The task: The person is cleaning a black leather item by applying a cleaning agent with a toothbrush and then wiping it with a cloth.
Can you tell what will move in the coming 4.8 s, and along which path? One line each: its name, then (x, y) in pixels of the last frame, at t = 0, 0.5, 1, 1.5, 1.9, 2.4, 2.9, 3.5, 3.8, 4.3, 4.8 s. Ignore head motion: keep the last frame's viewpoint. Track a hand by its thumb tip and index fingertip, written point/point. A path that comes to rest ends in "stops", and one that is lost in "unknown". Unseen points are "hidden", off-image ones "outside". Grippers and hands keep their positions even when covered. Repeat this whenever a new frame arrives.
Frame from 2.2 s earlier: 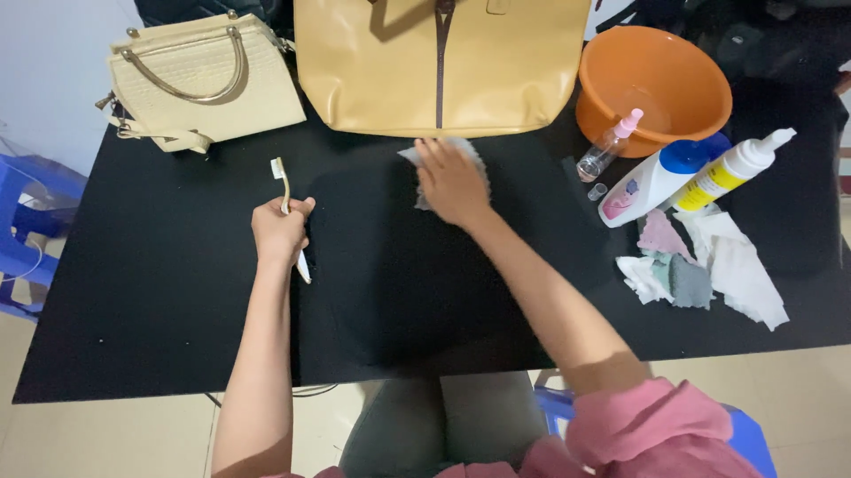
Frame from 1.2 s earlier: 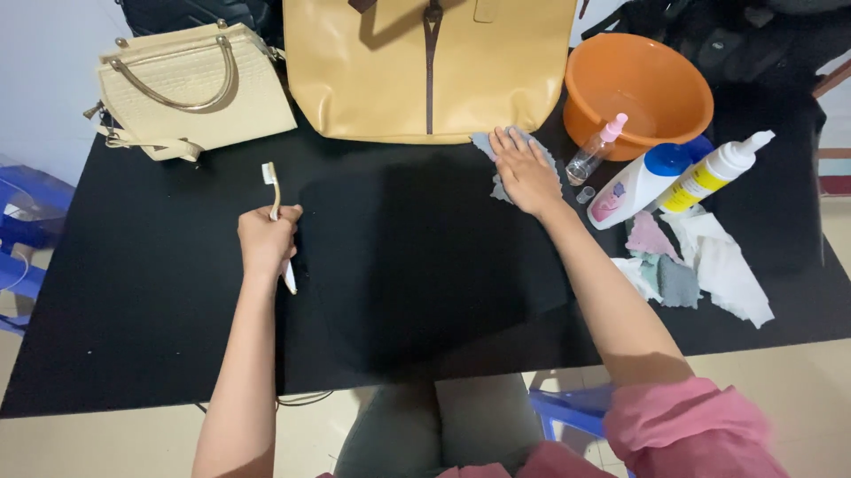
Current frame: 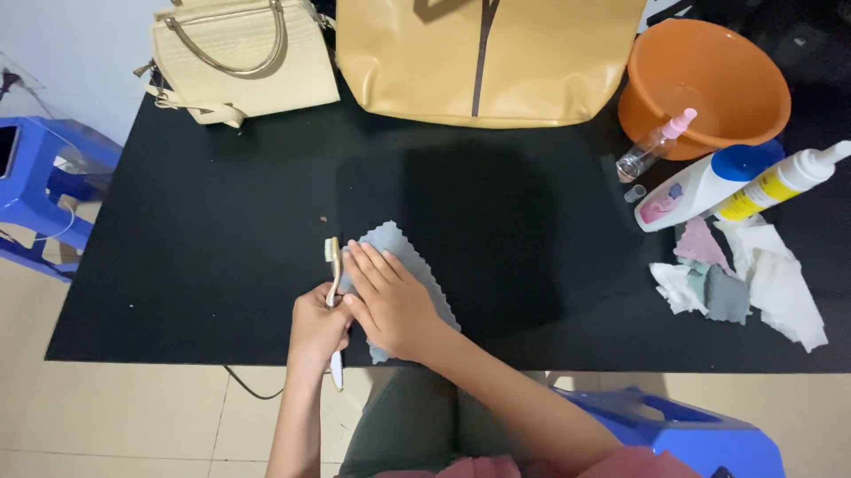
white and beige toothbrush: (331, 311) (332, 310) (331, 308) (333, 308) (332, 308) (327, 310) (317, 263) stops
gray cloth with scalloped edges: (396, 289) (416, 285) (483, 269) (549, 258) (601, 249) (600, 248) (400, 230) (391, 232) (420, 222) (515, 198) (582, 188)
left hand: (350, 299)/(351, 301) (357, 292)/(352, 302) (360, 290)/(351, 303) (362, 291)/(352, 305) (361, 292)/(351, 306) (356, 281)/(351, 300) (345, 240)/(339, 251) (347, 244)/(343, 251) stops
right hand: (347, 298)/(342, 257) (376, 290)/(370, 250) (440, 275)/(440, 231) (504, 253)/(510, 213) (563, 240)/(567, 205) (584, 218)/(569, 197) (371, 217)/(366, 193) (358, 248)/(349, 209) (390, 237)/(382, 202) (484, 209)/(479, 172) (550, 190)/(554, 157)

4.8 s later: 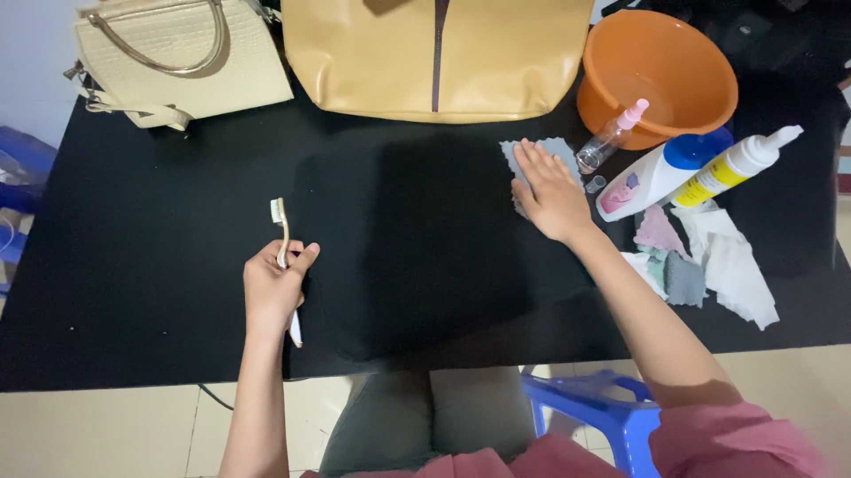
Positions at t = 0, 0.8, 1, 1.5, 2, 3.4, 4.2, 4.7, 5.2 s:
white and beige toothbrush: (283, 270) (285, 266) (264, 245) (278, 215) (274, 214) (283, 281) (287, 288) (290, 289) (289, 315)
gray cloth with scalloped edges: (544, 178) (483, 173) (380, 178) (333, 184) (420, 160) (368, 235) (459, 218) (560, 202) (504, 239)
left hand: (310, 249)/(306, 255) (311, 246)/(305, 252) (288, 221)/(283, 222) (294, 204)/(295, 209) (298, 200)/(296, 208) (316, 258)/(297, 268) (319, 271)/(310, 286) (319, 272)/(309, 285) (324, 292)/(318, 302)
right hand: (513, 181)/(515, 148) (497, 144)/(490, 147) (366, 135)/(367, 135) (295, 190)/(289, 156) (388, 165)/(388, 133) (358, 228)/(338, 210) (424, 223)/(419, 185) (525, 195)/(528, 162) (498, 206)/(480, 172)

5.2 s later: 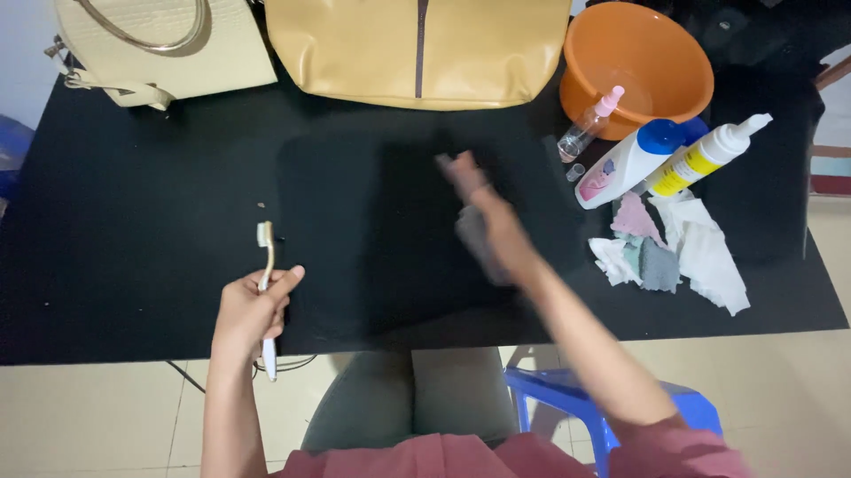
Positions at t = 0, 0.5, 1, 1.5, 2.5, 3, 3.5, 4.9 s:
white and beige toothbrush: (263, 295) (272, 304) (271, 304) (271, 302) (274, 301) (273, 303) (272, 302) (293, 285)
gray cloth with scalloped edges: (479, 223) (352, 279) (464, 254) (546, 231) (345, 268) (486, 223) (543, 217) (639, 253)
left hand: (299, 273)/(294, 284) (300, 291)/(294, 295) (302, 288)/(295, 301) (301, 289)/(295, 297) (297, 280)/(294, 296) (295, 280)/(294, 300) (298, 285)/(295, 303) (300, 277)/(301, 279)
right hand: (473, 189)/(457, 156) (309, 291)/(289, 255) (432, 251)/(422, 216) (520, 226)/(515, 194) (302, 275)/(283, 237) (450, 212)/(451, 180) (519, 197)/(516, 169) (674, 282)/(669, 249)

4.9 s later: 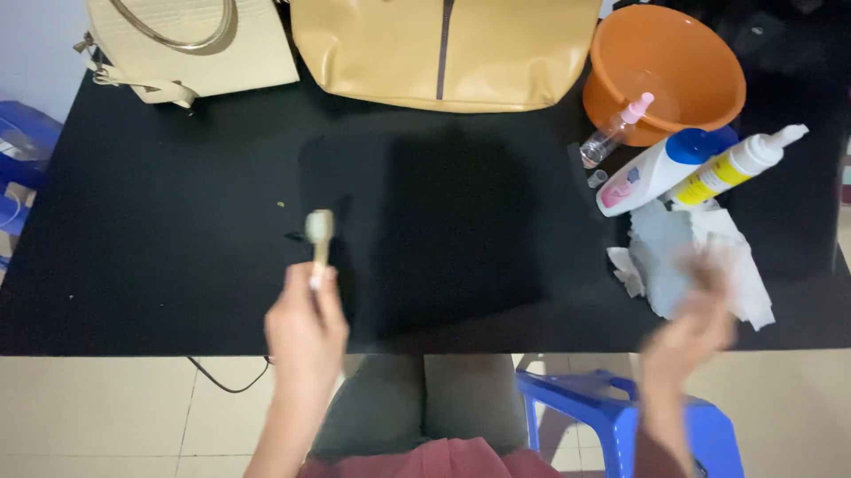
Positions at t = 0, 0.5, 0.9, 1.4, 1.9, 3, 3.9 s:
white and beige toothbrush: (316, 283) (436, 320) (439, 351) (428, 347) (444, 340) (624, 304) (579, 292)
left hand: (324, 275)/(324, 277) (406, 311)/(407, 275) (339, 290)/(309, 296) (330, 293)/(316, 316) (330, 294)/(315, 316) (327, 296)/(319, 315) (331, 293)/(313, 319)
right hand: (705, 293)/(701, 259) (446, 356)/(442, 314) (453, 397)/(440, 357) (447, 392)/(429, 347) (461, 381)/(445, 343) (623, 338)/(618, 315) (591, 330)/(574, 310)

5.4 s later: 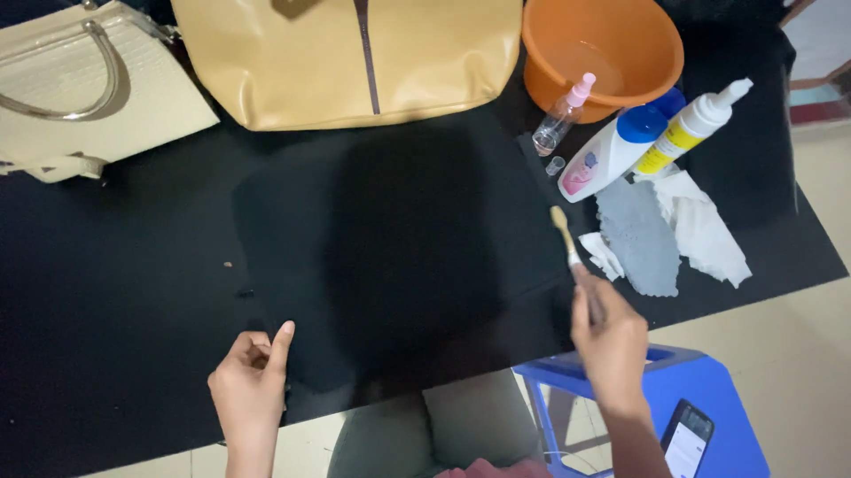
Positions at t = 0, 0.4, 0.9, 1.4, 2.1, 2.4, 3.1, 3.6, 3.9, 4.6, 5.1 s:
white and beige toothbrush: (576, 264) (547, 257) (509, 262) (561, 238) (499, 239) (483, 238) (550, 204) (539, 198) (520, 201) (449, 210) (432, 209)
left hand: (286, 328)/(276, 360) (287, 327)/(279, 363) (287, 326)/(278, 365) (286, 325)/(276, 365) (286, 328)/(277, 366) (286, 329)/(278, 365) (284, 329)/(276, 363) (287, 329)/(277, 366) (288, 331)/(278, 365) (289, 193)/(238, 154) (281, 190)/(230, 178)
right hand: (581, 292)/(575, 270) (561, 291)/(551, 263) (534, 306)/(533, 325) (574, 270)/(560, 237) (521, 274)/(528, 295) (504, 281)/(508, 294) (558, 235)/(550, 207) (552, 228)/(545, 202) (535, 231)/(527, 208) (464, 249)/(464, 237) (452, 240)/(452, 246)

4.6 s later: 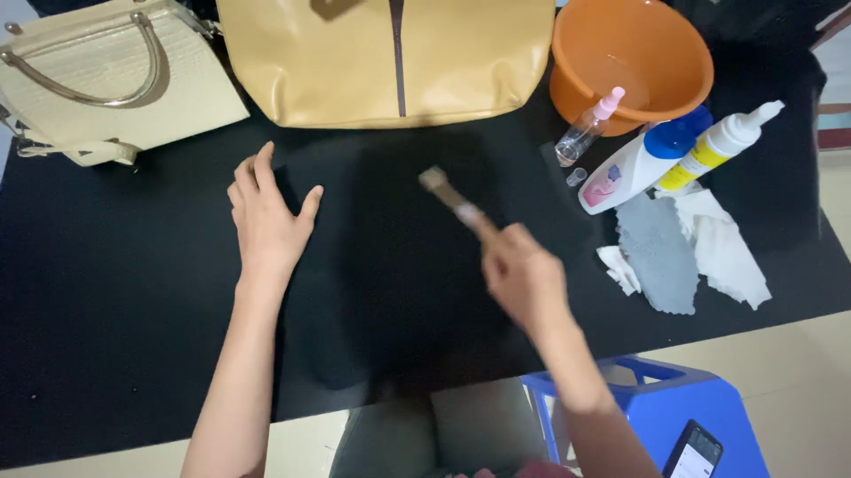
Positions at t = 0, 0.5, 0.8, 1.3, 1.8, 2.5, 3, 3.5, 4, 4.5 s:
white and beige toothbrush: (469, 214) (452, 212) (516, 167) (382, 182) (350, 190) (381, 184) (382, 184) (405, 164) (423, 162) (533, 130)
left hand: (314, 189)/(268, 147) (304, 185)/(256, 170) (287, 183)/(259, 160) (298, 182)/(283, 162) (287, 180)/(270, 155) (289, 180)/(274, 157) stops
right hand: (482, 253)/(482, 241) (470, 244)/(469, 250) (518, 207)/(516, 176) (403, 221)/(387, 185) (367, 241)/(353, 194) (402, 232)/(387, 190) (401, 231)/(386, 190) (418, 207)/(410, 183) (439, 198)/(428, 168) (536, 158)/(530, 132)

